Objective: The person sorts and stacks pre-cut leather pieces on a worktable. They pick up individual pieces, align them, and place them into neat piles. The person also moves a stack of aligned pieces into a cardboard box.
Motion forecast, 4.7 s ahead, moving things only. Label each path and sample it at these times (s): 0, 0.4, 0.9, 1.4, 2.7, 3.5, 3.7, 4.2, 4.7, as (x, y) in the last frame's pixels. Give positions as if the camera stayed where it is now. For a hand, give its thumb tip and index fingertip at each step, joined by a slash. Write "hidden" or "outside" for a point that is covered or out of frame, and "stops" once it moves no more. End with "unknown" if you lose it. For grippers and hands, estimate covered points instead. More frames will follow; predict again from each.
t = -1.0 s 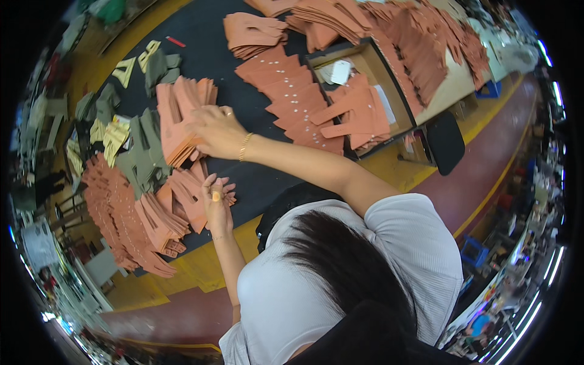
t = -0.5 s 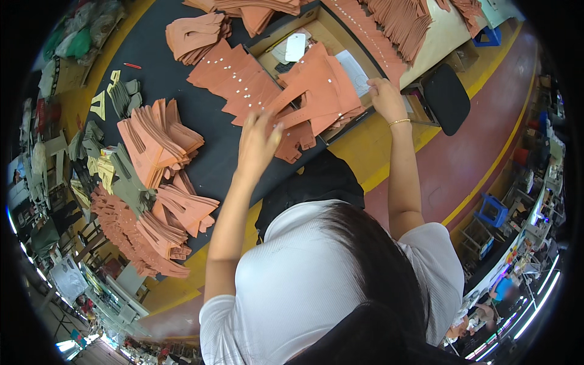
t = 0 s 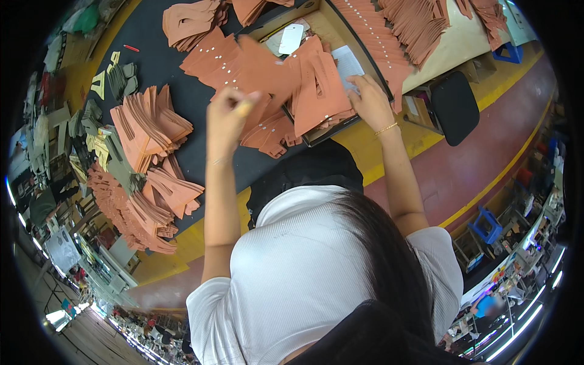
slotted salmon leather piece: (265, 75) (233, 94) stops
loose stack of salmon leather pieces: (319, 89) (308, 85) (311, 77) (313, 84) (329, 75) (331, 72) (333, 72) (333, 69) (345, 68)
left hand: (256, 95)/(245, 104) (233, 113)/(201, 110) (265, 97)/(261, 89) (259, 87)/(267, 88) (320, 85)/(294, 87) (333, 88)/(310, 79) (337, 94)/(311, 81) (367, 106)/(341, 73) (357, 95)/(328, 82)
right hand: (352, 94)/(349, 78) (324, 112)/(308, 92) (326, 85)/(316, 64) (323, 92)/(316, 73) (359, 80)/(350, 68) (361, 89)/(358, 77) (362, 88)/(359, 77) (374, 84)/(361, 83) (376, 71)/(355, 65)

